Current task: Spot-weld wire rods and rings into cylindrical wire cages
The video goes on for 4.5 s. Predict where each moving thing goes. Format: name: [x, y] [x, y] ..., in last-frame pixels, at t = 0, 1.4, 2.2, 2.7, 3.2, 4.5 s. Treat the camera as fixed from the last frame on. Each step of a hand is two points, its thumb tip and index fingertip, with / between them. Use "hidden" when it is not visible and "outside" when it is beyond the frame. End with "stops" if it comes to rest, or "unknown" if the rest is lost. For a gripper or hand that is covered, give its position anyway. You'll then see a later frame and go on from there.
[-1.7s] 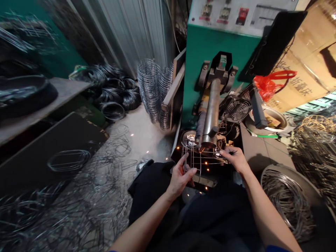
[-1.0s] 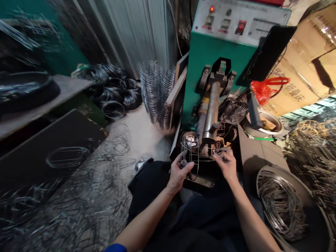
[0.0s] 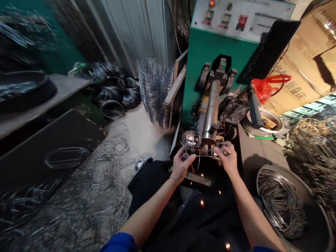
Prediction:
oval wire cage with loop frame: [198, 154] [199, 210] [199, 206] [200, 207] [200, 207] [199, 179]
left hand: [195, 155]/[188, 145] [193, 161]/[193, 163] [189, 153]/[188, 157] [189, 152]/[188, 157] [189, 152]/[188, 157] [192, 192]/[182, 177]
right hand: [215, 148]/[221, 156] [213, 165]/[210, 162] [210, 156]/[208, 158] [210, 155]/[207, 157] [210, 156]/[206, 156] outside

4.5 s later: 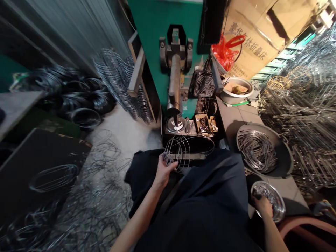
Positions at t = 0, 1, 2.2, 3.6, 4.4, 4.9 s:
oval wire cage with loop frame: [183, 151] [170, 144] [166, 139] [161, 130] [179, 178] [174, 165]
left hand: [178, 162]/[168, 155] [170, 156]/[157, 147] [167, 154]/[153, 145] [161, 143]/[147, 131] [171, 197]/[172, 190] [172, 178]/[171, 170]

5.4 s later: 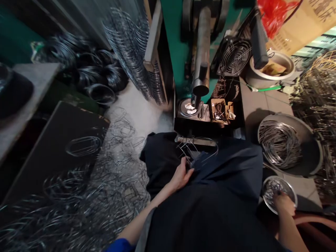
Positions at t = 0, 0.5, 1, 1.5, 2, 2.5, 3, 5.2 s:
oval wire cage with loop frame: [192, 150] [184, 140] [184, 134] [183, 122] [180, 117] [180, 112] [177, 119] hidden
small metal wire piece: hidden [263, 148] [202, 128] [199, 114] [197, 108] [202, 107] hidden hidden
left hand: [193, 169]/[190, 158] [180, 138]/[178, 133] [176, 131]/[175, 128] [170, 119]/[171, 116] [167, 114]/[168, 111] [167, 106]/[167, 107] [163, 109]/[164, 107] [117, 131]/[129, 131]
right hand: [274, 187]/[275, 191] [263, 150]/[261, 150] [206, 134]/[200, 131] [203, 121]/[197, 121] [200, 115]/[194, 114] [204, 108]/[203, 110] [225, 111]/[225, 112] unknown

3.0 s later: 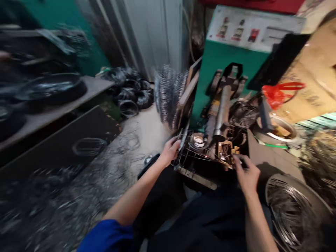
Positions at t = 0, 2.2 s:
left hand: [183, 140]/[183, 138] [133, 144]/[142, 147]

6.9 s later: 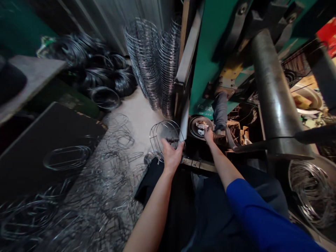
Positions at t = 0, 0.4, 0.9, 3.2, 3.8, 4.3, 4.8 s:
oval wire cage: [166, 140] [167, 140] [169, 140] [190, 165] [185, 152] [184, 150] [187, 153]
left hand: [182, 142]/[171, 142] [183, 141]/[173, 141] [184, 142]/[174, 141] [201, 161]/[186, 160] [191, 151]/[183, 146] [194, 150]/[185, 144] [195, 155]/[186, 147]
right hand: [202, 126]/[205, 126] [200, 133]/[200, 128] [197, 134]/[199, 134] [323, 229]/[321, 225] [291, 191]/[291, 194] unknown

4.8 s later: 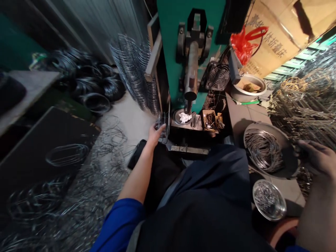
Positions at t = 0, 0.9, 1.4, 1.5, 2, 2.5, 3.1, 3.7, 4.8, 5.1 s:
oval wire cage: [163, 126] [171, 127] [176, 126] [177, 127] [178, 123] [180, 119] [180, 117] [183, 117] [183, 122] [180, 124]
bent wire loop: [294, 155] [199, 131] [195, 126] [193, 126] [194, 122] [196, 119] [196, 118] [197, 116] [204, 125] [203, 126]
bent wire loop: hidden hidden hidden hidden hidden hidden hidden hidden [273, 146] [282, 141]
left hand: [167, 125]/[163, 124] [170, 127]/[168, 123] [177, 126]/[173, 122] [178, 125]/[173, 121] [181, 120]/[174, 117] [181, 116]/[176, 113] [182, 112]/[177, 111] [182, 112]/[178, 111] [185, 120]/[180, 121] [183, 129]/[178, 124]
right hand: [292, 138]/[293, 143] [210, 123]/[218, 131] [203, 121]/[213, 129] [202, 120]/[212, 128] [201, 118]/[210, 125] [202, 115]/[212, 121] [203, 112]/[213, 118] [203, 110]/[211, 117] [274, 148]/[273, 151] [287, 138]/[286, 142]

